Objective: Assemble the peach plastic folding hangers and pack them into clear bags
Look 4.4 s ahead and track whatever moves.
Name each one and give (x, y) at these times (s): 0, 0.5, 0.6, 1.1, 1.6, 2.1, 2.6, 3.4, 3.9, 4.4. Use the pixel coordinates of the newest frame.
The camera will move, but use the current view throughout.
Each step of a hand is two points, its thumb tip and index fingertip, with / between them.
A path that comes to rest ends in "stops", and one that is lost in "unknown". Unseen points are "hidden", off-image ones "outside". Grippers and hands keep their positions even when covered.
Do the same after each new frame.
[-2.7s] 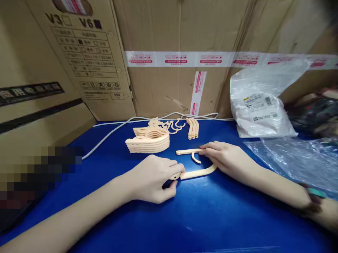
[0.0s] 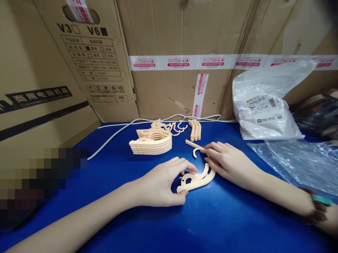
peach folding hanger: (201, 177) (199, 175) (199, 175) (199, 172) (197, 168) (185, 176) (184, 175) (188, 174) stops
left hand: (182, 192)/(197, 177) (176, 183)/(193, 175) (178, 181)/(193, 173) (185, 178)/(191, 174) (183, 173)/(189, 167) (188, 168)/(185, 160) (181, 165)/(182, 163) (191, 181)/(194, 172) (188, 180)/(195, 175) (188, 180)/(195, 177)
right hand: (206, 158)/(201, 155) (205, 161)/(199, 157) (205, 160)/(199, 157) (205, 162)/(199, 161) (205, 164)/(199, 163) (207, 172)/(193, 169) (202, 173)/(197, 171) (190, 136)/(190, 134) (167, 129)/(164, 122) unknown

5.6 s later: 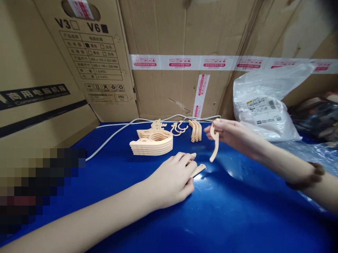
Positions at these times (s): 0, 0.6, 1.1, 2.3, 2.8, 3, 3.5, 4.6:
peach folding hanger: (194, 172) (189, 169) (192, 171) (181, 178) (181, 178) (188, 180) (188, 178) (188, 173)
peach hooked hanger end piece: (215, 143) (204, 154) (207, 154) (200, 170) (204, 162) (205, 162) (202, 161) (210, 167)
left hand: (192, 179)/(199, 167) (185, 175)/(190, 170) (189, 171)/(190, 175) (170, 167)/(188, 170) (169, 166)/(188, 168) (189, 172)/(194, 168) (194, 183)/(193, 177) (192, 175)/(186, 179)
right hand: (212, 124)/(209, 132) (203, 157)/(195, 157) (208, 152)/(201, 148) (203, 173)/(200, 176) (205, 161)/(207, 168) (208, 160)/(211, 168) (205, 164)/(210, 174) (207, 159)/(200, 158)

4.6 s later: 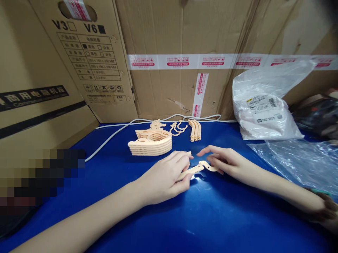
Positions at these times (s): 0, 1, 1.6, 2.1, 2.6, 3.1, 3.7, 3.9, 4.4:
peach folding hanger: (186, 174) (186, 174) (187, 173) (188, 172) (188, 171) (192, 171) (193, 171) (193, 171) (194, 175)
peach hooked hanger end piece: (209, 167) (209, 168) (209, 163) (211, 157) (204, 158) (208, 165) (205, 166) (205, 168) (208, 173)
left hand: (191, 175)/(184, 179) (191, 177)/(186, 182) (191, 174)/(186, 180) (191, 174)/(186, 178) (191, 173)/(187, 177) (191, 173)/(195, 174) (192, 174)/(196, 173) (193, 175)/(197, 173) (195, 179)/(196, 178)
right hand: (206, 158)/(199, 158) (204, 159)/(198, 161) (208, 154)/(199, 153) (205, 163)/(204, 163) (207, 160)/(210, 171) (203, 171)/(200, 177) (205, 171)/(204, 175) (205, 172)/(205, 174) (205, 176)/(204, 175)

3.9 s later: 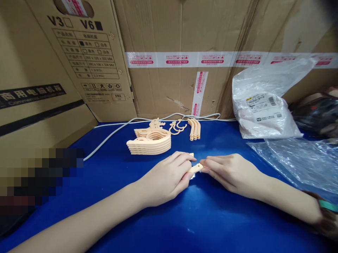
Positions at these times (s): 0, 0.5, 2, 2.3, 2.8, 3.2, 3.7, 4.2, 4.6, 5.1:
peach folding hanger: (192, 170) (193, 174) (195, 175) (195, 176) (186, 185) (184, 183) (186, 179) (181, 192) (180, 189) (184, 177)
peach hooked hanger end piece: (204, 167) (207, 172) (213, 174) (214, 176) (222, 184) (213, 172) (211, 163) (208, 202) (209, 201) (197, 172)
left hand: (192, 174)/(196, 171) (194, 178)/(195, 177) (194, 179)/(194, 182) (194, 180)/(194, 181) (184, 172)/(193, 171) (186, 172)/(192, 162) (186, 169)/(192, 159) (186, 165)/(190, 157) (186, 166)/(188, 156) (182, 156)/(189, 156)
right hand: (204, 171)/(204, 172) (204, 175)/(203, 174) (201, 178)/(209, 182) (201, 178)/(208, 183) (214, 201)/(218, 193) (215, 180)/(208, 181) (213, 170)/(202, 167) (206, 226)/(196, 209) (210, 211)/(195, 210) (205, 174)/(198, 173)

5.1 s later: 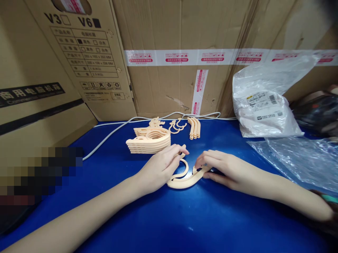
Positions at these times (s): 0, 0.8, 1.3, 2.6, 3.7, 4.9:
peach folding hanger: (184, 176) (186, 179) (184, 181) (192, 179) (181, 139) (153, 132)
peach hooked hanger end piece: (196, 171) (192, 176) (187, 179) hidden hidden hidden
left hand: (181, 155)/(188, 155) (180, 164)/(193, 170) (175, 161)/(186, 168) (188, 194)/(193, 151) (176, 156)/(180, 115) (150, 139)/(150, 115)
right hand: (205, 173)/(198, 172) (207, 172)/(194, 170) (208, 178)/(198, 183) (204, 200)/(185, 172) (211, 145)/(210, 157) (201, 177)/(192, 157)

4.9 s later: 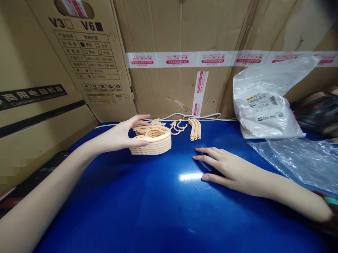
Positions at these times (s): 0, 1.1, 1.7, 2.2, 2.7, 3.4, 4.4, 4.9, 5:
curved peach hanger arms: (198, 129) (198, 129) (198, 129) (198, 129) (198, 129) (198, 129) (200, 127) (205, 132) (207, 155)
left hand: (151, 141)/(150, 116) (151, 141)/(150, 116) (151, 141)/(150, 117) (151, 141)/(150, 116) (185, 173)/(197, 156) (187, 176)/(190, 157) (187, 176)/(192, 158) (186, 170)/(198, 149) (189, 169)/(197, 150)
right hand: (202, 178)/(193, 158) (202, 178)/(193, 158) (202, 178)/(193, 158) (202, 178)/(193, 158) (202, 178)/(192, 157) (199, 127)/(202, 121) (195, 124)/(197, 123) (202, 131)/(197, 129) (201, 154)/(194, 148)

